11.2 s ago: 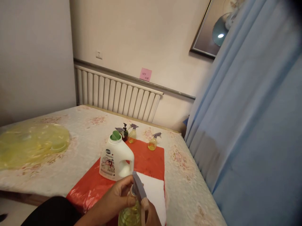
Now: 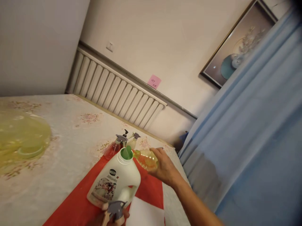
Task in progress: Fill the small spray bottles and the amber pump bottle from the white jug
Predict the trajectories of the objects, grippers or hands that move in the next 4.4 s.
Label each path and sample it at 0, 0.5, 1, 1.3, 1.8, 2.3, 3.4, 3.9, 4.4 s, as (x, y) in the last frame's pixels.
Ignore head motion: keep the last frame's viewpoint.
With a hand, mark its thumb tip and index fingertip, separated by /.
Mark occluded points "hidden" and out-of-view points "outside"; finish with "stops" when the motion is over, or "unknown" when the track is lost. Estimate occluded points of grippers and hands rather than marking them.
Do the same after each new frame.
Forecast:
clear yellow ribbed spray bottle: (147, 160) (157, 204) outside outside outside outside outside outside outside
grey and pink trigger spray head: (116, 210) (105, 199) (122, 200) (135, 200) (145, 216) (149, 213) (149, 209) (148, 210) (152, 208)
left hand: (121, 154)/(125, 153) (123, 210)/(121, 195) (150, 198)/(138, 175) (157, 205)/(146, 185) outside/(158, 218) outside/(161, 213) (164, 224)/(158, 207) outside/(155, 209) unknown
right hand: (150, 170)/(149, 150) (156, 222)/(157, 188) outside/(161, 210) outside/(160, 214) outside/(152, 223) outside outside outside outside

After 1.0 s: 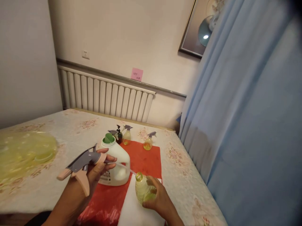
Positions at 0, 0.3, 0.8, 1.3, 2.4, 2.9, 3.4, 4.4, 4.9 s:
clear yellow ribbed spray bottle: (145, 190) (142, 192) (134, 201) (133, 204) (131, 207) (131, 209) (128, 212) stops
grey and pink trigger spray head: (84, 163) (105, 166) (120, 177) (120, 173) (120, 171) (121, 173) (124, 171) (129, 167) (128, 167)
left hand: (106, 160)/(105, 150) (121, 166)/(120, 158) (130, 182)/(134, 178) (128, 181)/(134, 173) (131, 178)/(132, 170) (130, 181)/(130, 172) unknown
right hand: (144, 207)/(146, 176) (140, 213)/(143, 178) (129, 223)/(133, 183) (125, 225)/(131, 188) outside/(129, 190) outside/(128, 192) outside/(125, 192) outside/(127, 193) outside/(128, 193)

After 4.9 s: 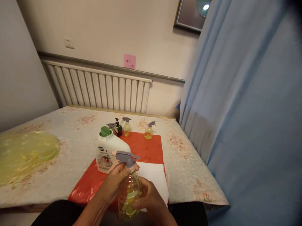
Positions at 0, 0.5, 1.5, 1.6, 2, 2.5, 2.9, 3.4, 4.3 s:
clear yellow ribbed spray bottle: (130, 198) (131, 197) (130, 199) (130, 198) (132, 194) (133, 194) (133, 196) (135, 193) (150, 176)
grey and pink trigger spray head: (125, 158) (128, 157) (130, 159) (130, 159) (132, 156) (135, 154) (136, 157) (134, 157) (156, 151)
left hand: (131, 168)/(135, 168) (132, 165)/(135, 163) (131, 167)/(138, 169) (131, 167)/(138, 168) (135, 166)/(137, 162) (137, 164)/(138, 161) (137, 166)/(140, 163) (137, 165)/(138, 163) (107, 182)/(110, 185)
right hand: (132, 213)/(128, 181) (132, 211)/(129, 181) (133, 215)/(129, 184) (133, 214)/(129, 183) (134, 208)/(131, 180) (133, 207)/(131, 178) (134, 210)/(131, 181) (133, 207)/(133, 179) (149, 185)/(152, 164)

